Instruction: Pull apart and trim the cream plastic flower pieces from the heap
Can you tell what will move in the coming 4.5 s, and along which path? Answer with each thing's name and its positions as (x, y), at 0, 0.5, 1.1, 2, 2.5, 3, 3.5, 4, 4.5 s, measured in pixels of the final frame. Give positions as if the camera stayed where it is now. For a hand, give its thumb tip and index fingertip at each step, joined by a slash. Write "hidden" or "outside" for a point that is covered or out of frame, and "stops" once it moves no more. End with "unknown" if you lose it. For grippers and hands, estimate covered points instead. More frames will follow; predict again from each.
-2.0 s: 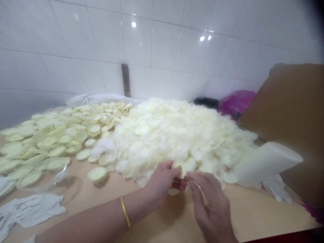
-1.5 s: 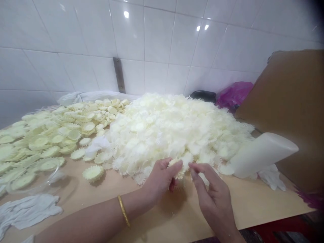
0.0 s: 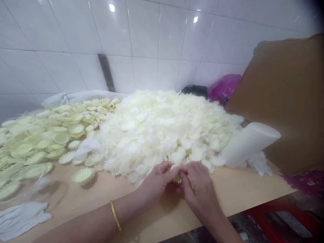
small stack of cream plastic flower pieces: (177, 175) (182, 171) (174, 174) (179, 178) (178, 176) (176, 175) (172, 173) (168, 167) (138, 129)
left hand: (181, 167)/(181, 172) (186, 171)/(187, 174) (184, 173)/(182, 177) (182, 172)/(184, 174) (182, 174)/(180, 176) (183, 171)/(185, 179) (177, 163)/(179, 177) (168, 151)/(175, 176) (146, 121)/(151, 123)
right hand: (185, 173)/(181, 178) (196, 163)/(196, 167) (201, 163)/(200, 167) (186, 172)/(183, 176) (185, 172)/(181, 175) (186, 171)/(180, 169) (183, 175)/(177, 175) (177, 165)/(173, 170) (148, 124)/(148, 131)

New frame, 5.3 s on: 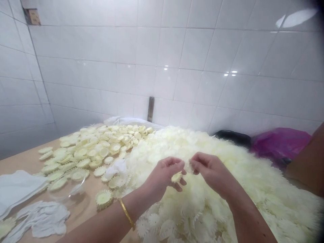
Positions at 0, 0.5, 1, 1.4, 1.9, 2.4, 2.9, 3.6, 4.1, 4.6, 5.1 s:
small stack of cream plastic flower pieces: (177, 176) (175, 174) (175, 168) (173, 169) (176, 173) (179, 172) (176, 171) (177, 169) (181, 174) (175, 172) (176, 173)
left hand: (185, 164)/(184, 167) (181, 159)/(179, 168) (181, 169)/(184, 166) (178, 159)/(179, 169) (180, 157)/(185, 175) (184, 170)/(186, 168) (180, 161)/(179, 173) (175, 152)/(182, 173) (183, 165)/(188, 174) (177, 157)/(179, 174) (172, 153)/(186, 174)
right hand: (191, 161)/(193, 170) (185, 158)/(191, 168) (192, 154)/(195, 164) (182, 162)/(183, 166) (183, 164)/(183, 172) (201, 151)/(207, 166) (188, 160)/(188, 168) (181, 160)/(182, 169) (200, 154)/(197, 155) (184, 160)/(183, 166) (180, 164)/(182, 174)

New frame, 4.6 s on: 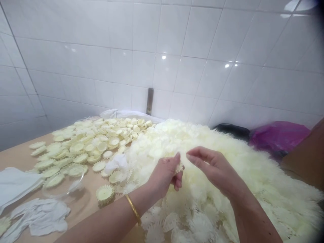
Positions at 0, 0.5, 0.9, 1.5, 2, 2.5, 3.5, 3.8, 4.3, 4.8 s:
small stack of cream plastic flower pieces: (179, 167) (180, 169) (183, 170) (181, 164) (178, 170) (183, 166) (179, 170) (183, 169) (184, 166) (187, 168)
left hand: (181, 152)/(183, 169) (176, 148)/(190, 169) (183, 155)/(189, 173) (188, 160)/(183, 169) (175, 149)/(185, 170) (194, 168)/(190, 174) (182, 155)/(180, 172) (184, 155)/(186, 174) (192, 167)/(189, 173) (191, 164)/(190, 171)
right hand: (190, 156)/(188, 161) (185, 159)/(187, 169) (217, 143)/(215, 151) (188, 157)/(188, 162) (180, 163)/(186, 166) (191, 158)/(192, 165) (185, 162)/(187, 169) (187, 160)/(185, 168) (191, 154)/(196, 162) (211, 147)/(210, 143)

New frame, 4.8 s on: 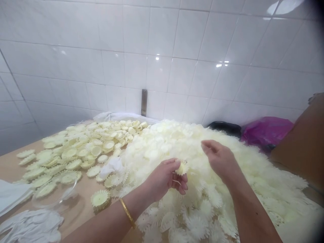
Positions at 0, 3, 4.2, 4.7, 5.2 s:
small stack of cream plastic flower pieces: (181, 167) (172, 162) (177, 171) (175, 172) (172, 169)
left hand: (184, 163)/(184, 171) (176, 157)/(172, 166) (184, 170)/(182, 171) (182, 162)/(178, 169) (178, 154)/(179, 164)
right hand: (203, 146)/(202, 142) (205, 164)/(201, 165) (201, 139)/(204, 153) (180, 155)/(183, 164) (180, 154)/(190, 162)

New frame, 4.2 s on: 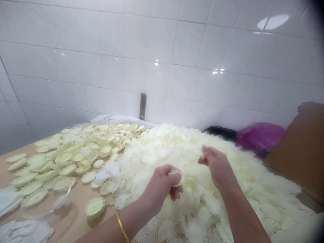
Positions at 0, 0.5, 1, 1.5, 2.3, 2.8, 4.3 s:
small stack of cream plastic flower pieces: (176, 178) (173, 179) (171, 175) (166, 174) (167, 169) (172, 172) (171, 172)
left hand: (182, 176)/(180, 177) (180, 168)/(176, 175) (176, 160)/(178, 170) (174, 161)/(170, 169) (171, 158)/(173, 159) (175, 165)/(174, 165) (177, 166)/(178, 174)
right hand: (199, 145)/(201, 158) (178, 161)/(181, 170) (178, 160)/(188, 168) (175, 168)/(178, 175) (180, 156)/(181, 165) (185, 155)/(184, 161) (187, 157)/(184, 163)

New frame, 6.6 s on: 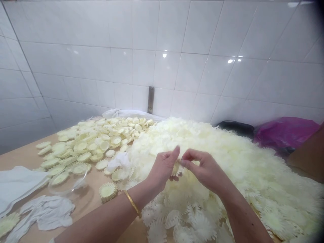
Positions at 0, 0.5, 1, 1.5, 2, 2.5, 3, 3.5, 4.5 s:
small stack of cream plastic flower pieces: (176, 167) (181, 164) (181, 165) (180, 164) (184, 165) (181, 164) (184, 168) (179, 165) (182, 165)
left hand: (181, 148)/(182, 164) (189, 162)/(187, 166) (186, 158)/(184, 166) (183, 149)/(189, 163) (187, 164)/(190, 164) (184, 153)/(187, 168) (193, 164)/(189, 171) (186, 158)/(183, 167) (187, 161)/(186, 168)
right hand: (181, 159)/(182, 167) (209, 146)/(207, 152) (198, 150)/(194, 154) (184, 158)/(182, 168) (211, 143)/(212, 140) (186, 162)/(184, 164) (213, 144)/(210, 147) (197, 151)/(193, 155) (211, 145)/(213, 140)

